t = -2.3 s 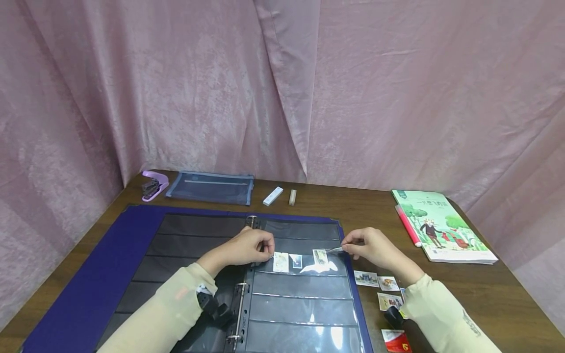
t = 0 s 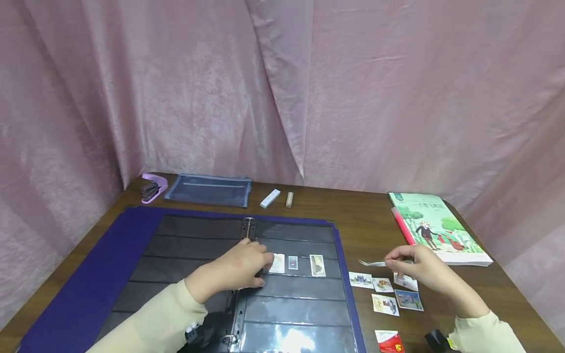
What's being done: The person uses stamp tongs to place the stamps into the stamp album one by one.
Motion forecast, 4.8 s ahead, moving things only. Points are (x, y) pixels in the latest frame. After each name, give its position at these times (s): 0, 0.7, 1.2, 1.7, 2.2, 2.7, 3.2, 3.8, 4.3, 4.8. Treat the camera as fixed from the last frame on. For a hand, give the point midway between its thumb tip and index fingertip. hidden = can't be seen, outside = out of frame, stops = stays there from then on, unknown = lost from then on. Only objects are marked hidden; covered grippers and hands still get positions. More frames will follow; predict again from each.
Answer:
metal stamp tongs: (380, 264) (391, 272) (389, 275) (388, 276) (388, 273) (393, 269) (388, 266) (365, 260) (339, 257) (320, 255)
wide stamp with building picture: (361, 280) (361, 280) (361, 280) (361, 280) (361, 278) (363, 273) (358, 270) (335, 267) (310, 267) (293, 264)
right hand: (382, 262) (394, 272) (392, 275) (389, 275) (389, 273) (393, 269) (389, 265) (366, 259) (339, 255) (321, 254)

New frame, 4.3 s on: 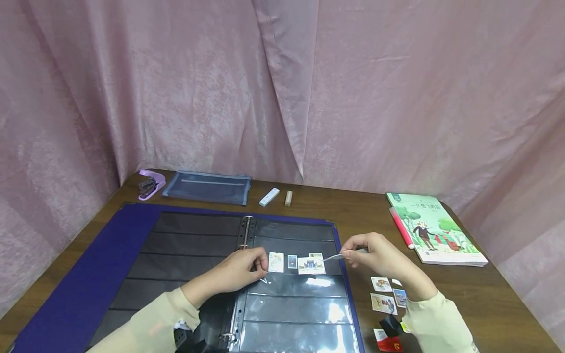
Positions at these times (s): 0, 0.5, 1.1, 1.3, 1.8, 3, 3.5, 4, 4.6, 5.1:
metal stamp tongs: (340, 256) (321, 254) (306, 258) (306, 258) (303, 263) (303, 270) (303, 271) (313, 263) (335, 259) (357, 267)
wide stamp with building picture: (311, 266) (293, 263) (282, 267) (281, 268) (278, 273) (276, 280) stops
right hand: (340, 254) (321, 253) (308, 256) (307, 256) (304, 261) (305, 267) (306, 266) (315, 260) (338, 258) (362, 265)

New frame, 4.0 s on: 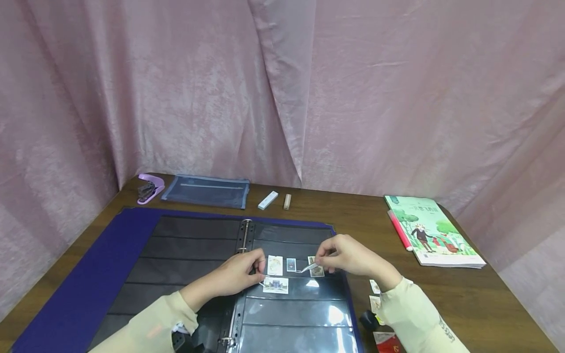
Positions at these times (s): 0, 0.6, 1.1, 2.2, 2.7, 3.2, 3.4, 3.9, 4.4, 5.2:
metal stamp tongs: (313, 266) (333, 262) (356, 269) (400, 279) (406, 282) (407, 284) (407, 283) (408, 286) stops
right hand: (314, 263) (337, 260) (361, 267) (403, 277) (406, 281) stops

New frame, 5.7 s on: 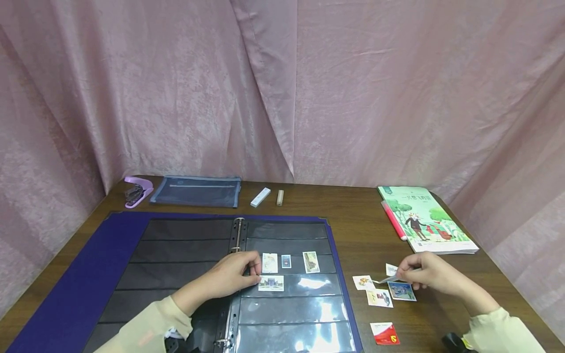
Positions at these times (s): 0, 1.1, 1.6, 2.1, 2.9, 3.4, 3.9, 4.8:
metal stamp tongs: (392, 278) (388, 272) (375, 265) (357, 262) (336, 258) (332, 256) (327, 261) (326, 263)
white stamp with orange picture: (364, 282) (357, 274) (343, 266) (326, 264) (307, 263) (302, 265) (298, 269) (297, 272)
right hand: (396, 276) (392, 269) (381, 263) (362, 260) (340, 256) (333, 255) (329, 258) (327, 259)

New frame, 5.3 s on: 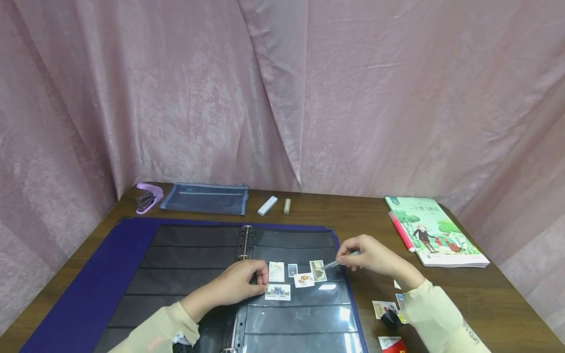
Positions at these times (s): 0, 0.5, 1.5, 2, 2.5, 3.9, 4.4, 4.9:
metal stamp tongs: (331, 265) (320, 266) (319, 273) (318, 274) (326, 263) (407, 295) (419, 303) (418, 306)
white stamp with orange picture: (304, 279) (304, 280) (303, 290) stops
right hand: (334, 262) (322, 263) (319, 268) (321, 267) (329, 261) (412, 292) (423, 301) (422, 304)

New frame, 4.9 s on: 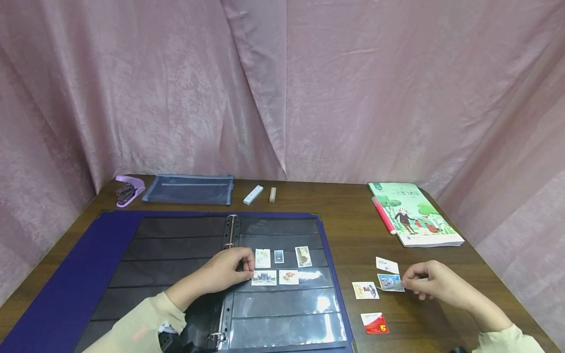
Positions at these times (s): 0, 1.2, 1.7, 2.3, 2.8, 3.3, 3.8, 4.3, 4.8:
metal stamp tongs: (397, 285) (381, 285) (375, 276) (357, 267) (343, 268) (349, 277) (343, 280) (340, 281) (337, 277)
cream stamp with colorful figures: (365, 290) (355, 290) (349, 280) (332, 274) (317, 293) (317, 293) (317, 293) (317, 293) (311, 288)
left hand: (250, 272) (251, 272) (253, 287) (249, 302) stops
right hand: (401, 284) (384, 283) (379, 273) (362, 265) (347, 266) (351, 273) (345, 277) stops

